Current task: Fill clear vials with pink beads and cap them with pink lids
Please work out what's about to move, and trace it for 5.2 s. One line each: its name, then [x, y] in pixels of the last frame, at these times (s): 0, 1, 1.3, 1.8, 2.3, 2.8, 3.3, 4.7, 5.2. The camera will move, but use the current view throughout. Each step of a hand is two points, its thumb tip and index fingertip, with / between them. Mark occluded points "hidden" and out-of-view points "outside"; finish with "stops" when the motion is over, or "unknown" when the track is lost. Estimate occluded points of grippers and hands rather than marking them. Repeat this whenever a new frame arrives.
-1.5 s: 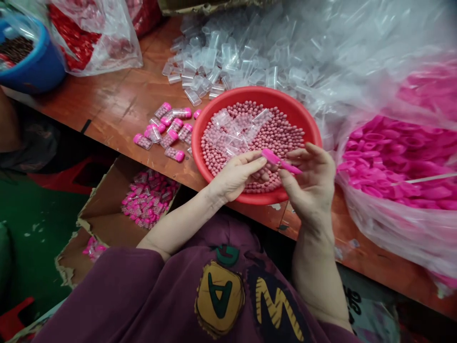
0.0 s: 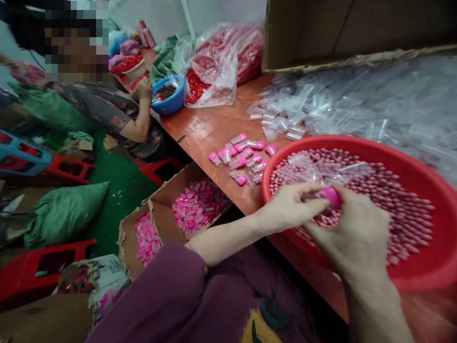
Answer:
clear plastic vial: hidden hidden hidden [407, 226] [372, 228] [367, 247] [366, 250] [349, 250] [353, 242]
pink flip lid: hidden hidden hidden hidden hidden [411, 249] [384, 245] [356, 216] [330, 204]
left hand: [351, 211]/[336, 196] [317, 214]/[315, 211] [336, 214]/[335, 218] [403, 243]/[422, 233] [366, 239]/[389, 221] [380, 252]/[381, 243] [402, 259]/[380, 248] [366, 246]/[381, 248] unknown
right hand: [304, 205]/[330, 179] [409, 248]/[393, 234] outside outside/[442, 271] unknown

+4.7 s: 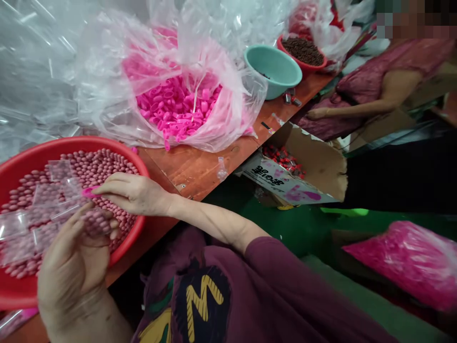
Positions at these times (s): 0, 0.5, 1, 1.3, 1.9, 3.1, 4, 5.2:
clear plastic vial: [97, 224] [100, 213] [103, 201] [106, 193] [102, 200] [111, 207] [113, 202] [116, 199]
pink flip lid: [89, 192] [94, 195] [97, 189] [106, 164] [90, 189] [104, 197] [115, 189] [105, 191]
right hand: [102, 196]/[95, 201] [114, 198]/[106, 206] [107, 193]/[98, 196] [104, 171]/[100, 165] [76, 200]/[76, 194] [63, 158]/[49, 173] [66, 139]/[65, 164] [102, 219]/[70, 196]

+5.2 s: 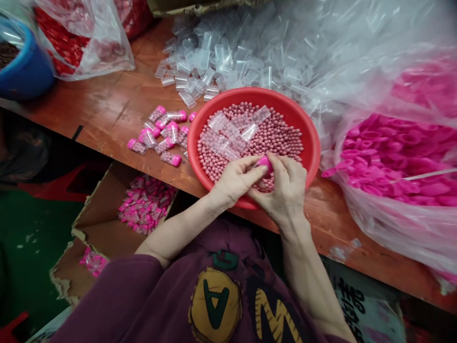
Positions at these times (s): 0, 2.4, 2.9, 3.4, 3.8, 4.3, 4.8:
clear plastic vial: [262, 174] [139, 111] stops
pink flip lid: [264, 162] [144, 117] stops
clear plastic vial: hidden hidden [273, 163] [258, 165] [252, 174] stops
left hand: [279, 166]/[275, 163] [265, 163]/[271, 165] [271, 177]/[284, 167] [253, 150]/[269, 159] [262, 146]/[267, 167] [267, 154]/[268, 171] [262, 144]/[268, 164]

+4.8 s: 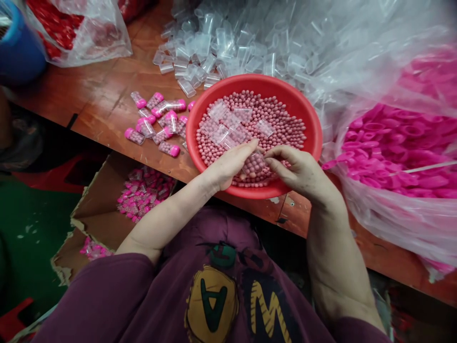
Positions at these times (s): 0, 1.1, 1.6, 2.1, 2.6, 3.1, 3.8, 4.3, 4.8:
clear plastic vial: [254, 164] [244, 150] [243, 147] [259, 151] [262, 156] [259, 160] [263, 170] [262, 162] [166, 102]
pink flip lid: [329, 165] hidden [350, 158] [319, 140] [272, 145] [264, 151] [271, 159] [265, 149] [172, 91]
clear plastic vial: [265, 128] [265, 128] [265, 128] [265, 128] [265, 128] [265, 128] [265, 128] [265, 128] [255, 130]
left hand: [264, 131]/[269, 153] [240, 127]/[252, 138] [236, 127]/[249, 137] [263, 151]/[269, 146] [269, 149]/[272, 151] [277, 151]/[272, 155] [277, 160]/[274, 163] [285, 151]/[269, 154] [183, 92]/[179, 86]
right hand: [266, 160]/[263, 162] [332, 133]/[326, 122] [336, 155]/[346, 154] [317, 149]/[321, 137] [275, 152]/[272, 142] [272, 160]/[263, 154] [297, 133]/[283, 109] [252, 164]/[261, 136] [253, 136]/[260, 106]

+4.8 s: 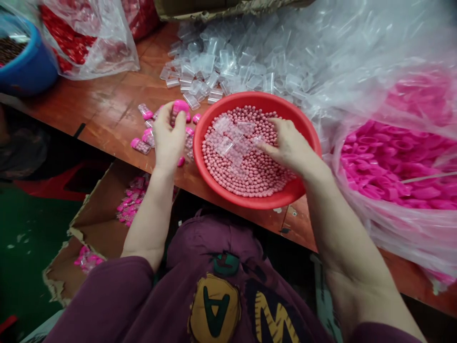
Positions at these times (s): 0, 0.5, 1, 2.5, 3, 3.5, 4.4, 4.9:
clear plastic vial: [257, 143] [274, 151] hidden [246, 157] [244, 156] [247, 157] [254, 158] [252, 166]
left hand: [192, 109]/[188, 103] [279, 162]/[282, 150] [270, 157]/[275, 162] [246, 138]/[258, 143] [242, 133]/[257, 142] unknown
right hand: [256, 149]/[262, 122] [265, 165]/[275, 138] [336, 187]/[335, 178] [265, 152]/[254, 140] [249, 151]/[240, 141] [251, 150]/[240, 140] [273, 154]/[267, 144] [266, 156]/[256, 155]

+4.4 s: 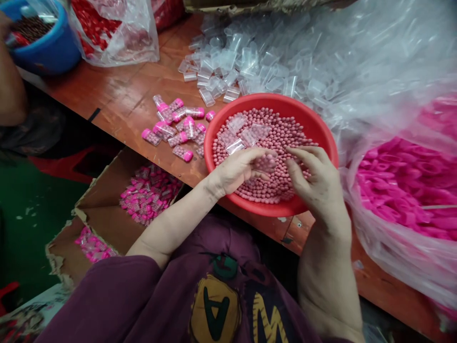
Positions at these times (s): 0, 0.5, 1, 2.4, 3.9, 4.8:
clear plastic vial: [266, 162] [263, 170] [262, 168] [249, 147] [261, 160] [280, 178]
pink flip lid: hidden hidden hidden hidden [355, 181] [300, 168]
left hand: [267, 147]/[277, 153] [272, 150]/[274, 164] [267, 136]/[278, 157] [244, 127]/[252, 137] [267, 147]/[269, 151] [292, 171]/[292, 172]
right hand: [287, 160]/[281, 149] [280, 161]/[269, 159] [274, 161]/[269, 157] [335, 160]/[331, 161] [345, 181]/[347, 174] [296, 179]/[300, 158]

